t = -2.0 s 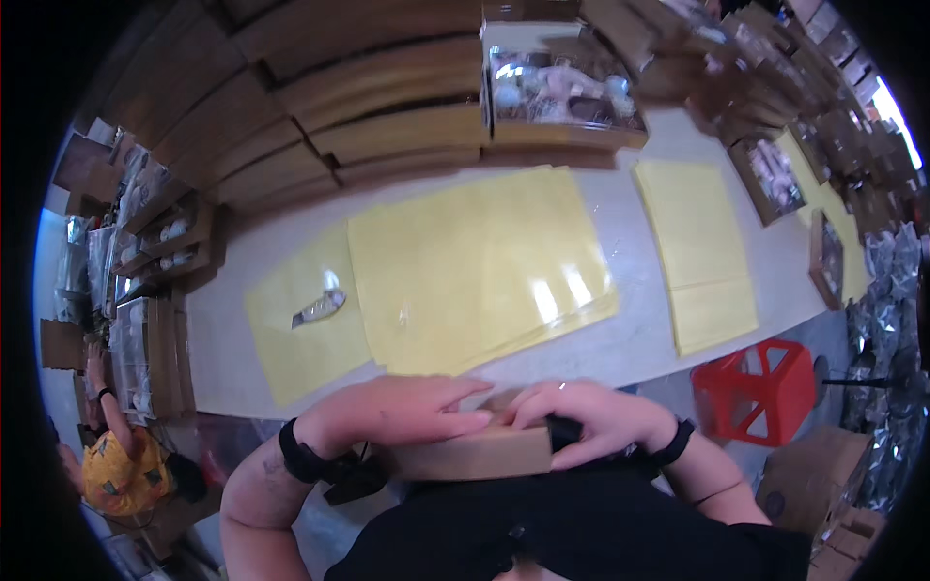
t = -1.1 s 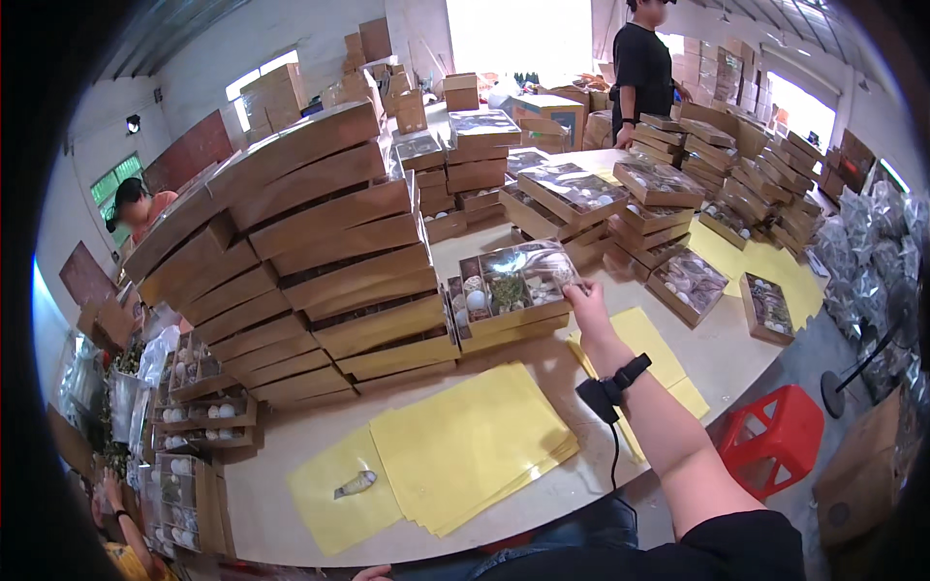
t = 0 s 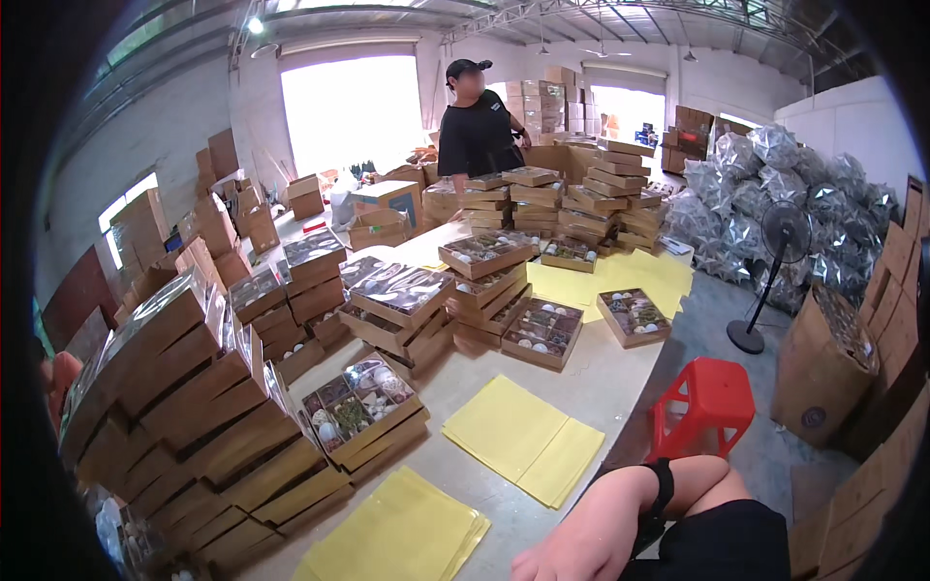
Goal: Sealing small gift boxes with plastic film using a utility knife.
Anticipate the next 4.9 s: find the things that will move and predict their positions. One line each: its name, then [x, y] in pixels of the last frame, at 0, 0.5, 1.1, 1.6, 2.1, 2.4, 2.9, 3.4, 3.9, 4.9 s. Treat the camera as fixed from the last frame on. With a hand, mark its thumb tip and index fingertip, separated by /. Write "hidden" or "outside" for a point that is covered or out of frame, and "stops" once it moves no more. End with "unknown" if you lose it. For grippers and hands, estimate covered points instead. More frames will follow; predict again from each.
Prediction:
right hand: outside outside outside outside outside [591, 572]/[605, 567] [481, 529]/[492, 525] stops

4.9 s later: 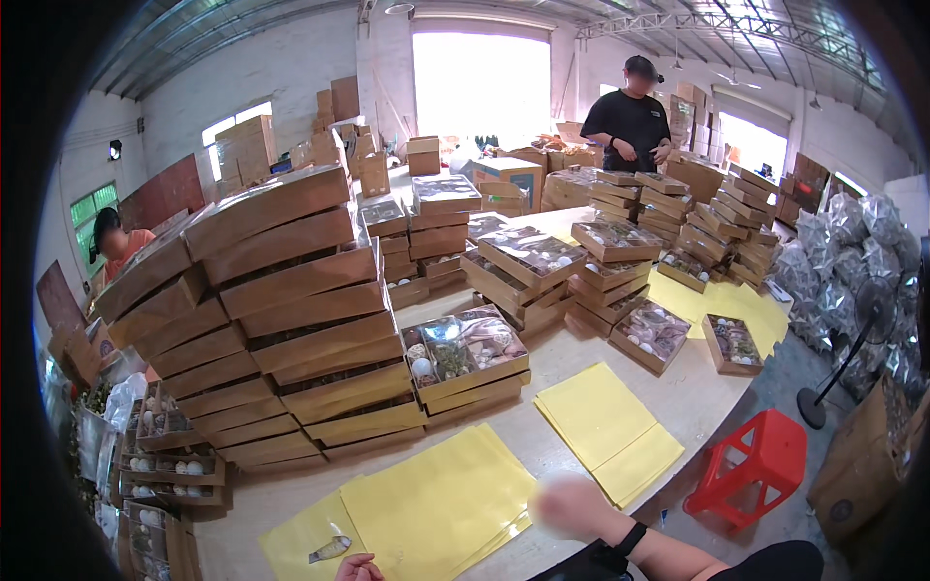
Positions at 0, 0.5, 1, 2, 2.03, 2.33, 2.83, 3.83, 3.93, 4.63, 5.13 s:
left hand: [363, 568]/[370, 556] [365, 564]/[372, 552] [366, 567]/[373, 556] [369, 574]/[379, 565] [370, 574]/[380, 566] [371, 577]/[381, 568] [363, 569]/[376, 560] [320, 551]/[332, 534] [324, 551]/[336, 534] [331, 564]/[341, 546] [332, 570]/[340, 550]

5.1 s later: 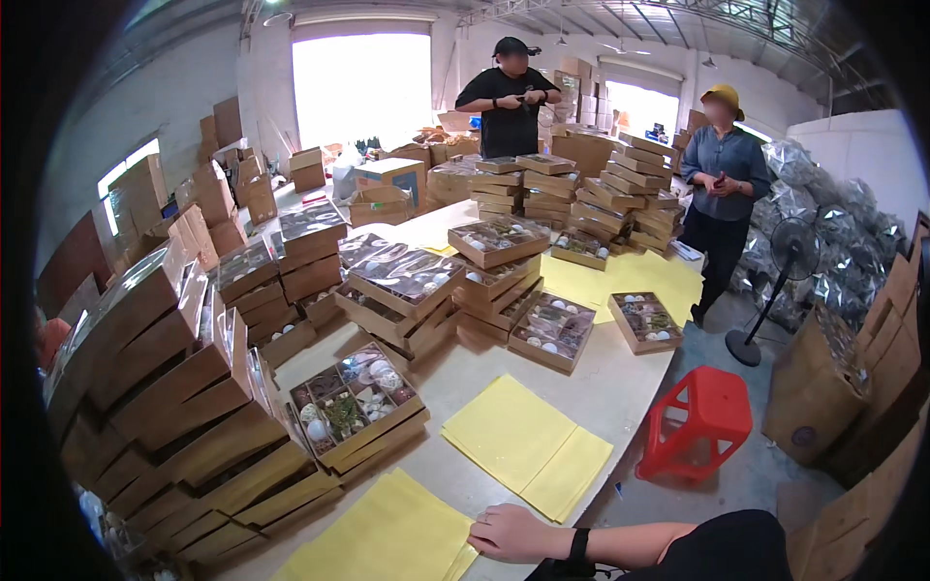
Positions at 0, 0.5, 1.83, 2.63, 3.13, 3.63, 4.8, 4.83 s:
kraft gift box with clear lid: hidden hidden hidden [448, 543] outside outside outside outside
right hand: [473, 541]/[487, 537] [475, 542]/[490, 538] [483, 531]/[494, 529] [506, 510]/[474, 487] [451, 574]/[427, 537] [450, 528]/[433, 514] outside outside

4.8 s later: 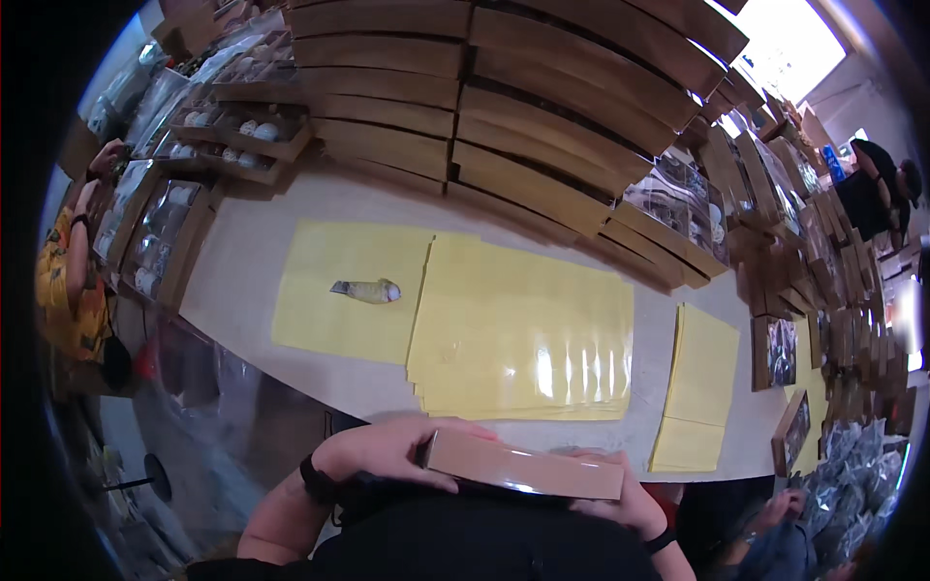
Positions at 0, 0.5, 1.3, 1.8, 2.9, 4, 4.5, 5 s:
tape-wrapped utility knife: [366, 290] [370, 285] [529, 365] [515, 365] [519, 343] [513, 330] [511, 329] [529, 315]
left hand: [455, 493]/[488, 442] [377, 303]/[370, 274] [461, 414]/[470, 362] [456, 399]/[473, 368] [443, 349]/[458, 291] [456, 344]/[461, 278] [451, 332]/[455, 282] [462, 306]/[441, 216]
right hand: [574, 503]/[571, 465] [639, 436]/[618, 407] [555, 368]/[531, 354] [533, 371]/[509, 362] [524, 348]/[508, 330] [521, 341]/[507, 323] [530, 335]/[513, 318] [530, 343]/[531, 316]

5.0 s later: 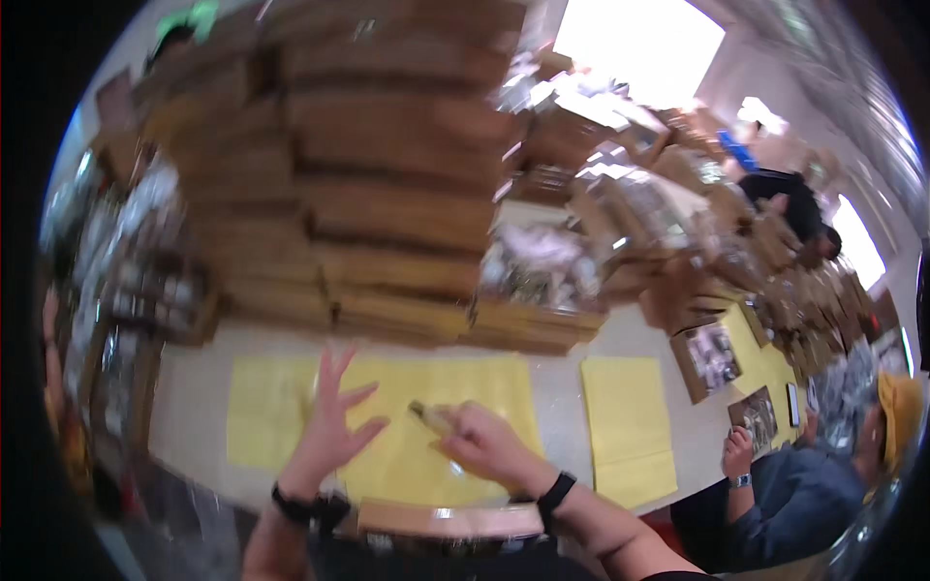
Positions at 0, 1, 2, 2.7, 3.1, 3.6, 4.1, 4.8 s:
tape-wrapped utility knife: [434, 418] [429, 428] [433, 441] [427, 423] [421, 428] [428, 421] [435, 436] [435, 436]
clear round sticker: hidden hidden hidden hidden hidden hidden [414, 451] [475, 514]
clear round sticker: hidden hidden hidden hidden hidden hidden [301, 344] [423, 406]
clear round sticker: hidden hidden hidden hidden [358, 346] [297, 352] [262, 348] [409, 393]
left hand: [376, 424]/[333, 356] [398, 440]/[382, 371] [394, 455]/[385, 384] [418, 448]/[399, 390] [412, 445]/[375, 369] [370, 435]/[333, 369] [353, 461]/[259, 348] [435, 552]/[411, 418]
right hand: [444, 442]/[439, 418] [445, 450]/[430, 420] [447, 446]/[427, 426] [441, 435]/[427, 413] [439, 438]/[420, 419] [449, 432]/[431, 417] [455, 483]/[443, 416] [475, 501]/[477, 501]

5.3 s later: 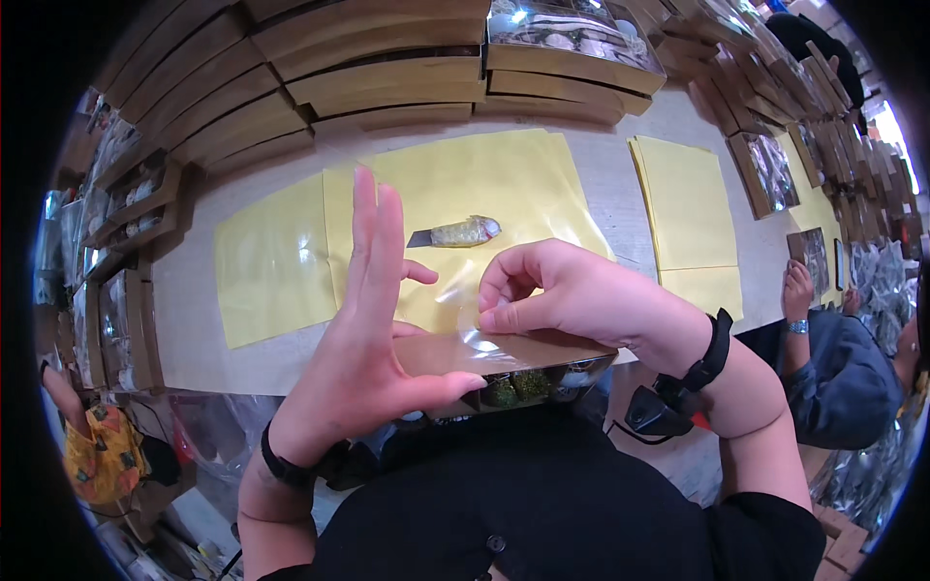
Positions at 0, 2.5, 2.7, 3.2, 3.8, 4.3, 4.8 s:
kraft gift box with clear lid: [501, 370] [492, 395] [497, 408] [504, 441] stops
clear round sticker: hidden [405, 330] [406, 328] [425, 364] [485, 333] [459, 339] [467, 326]
clear round sticker: hidden hidden hidden [277, 222] [109, 124] [274, 54] [328, 75]
clear round sticker: hidden hidden hidden [190, 469] [88, 243] [135, 387] [152, 282]
left hand: [475, 384]/[385, 184] [370, 363]/[305, 256] [373, 363]/[309, 257] [365, 393]/[181, 409] [340, 286]/[75, 271] unknown
right hand: [478, 325]/[485, 317] [582, 433]/[588, 353] [587, 435]/[595, 361] [672, 386]/[609, 344] [494, 319]/[512, 339] [484, 340]/[518, 357] [482, 358]/[507, 344]

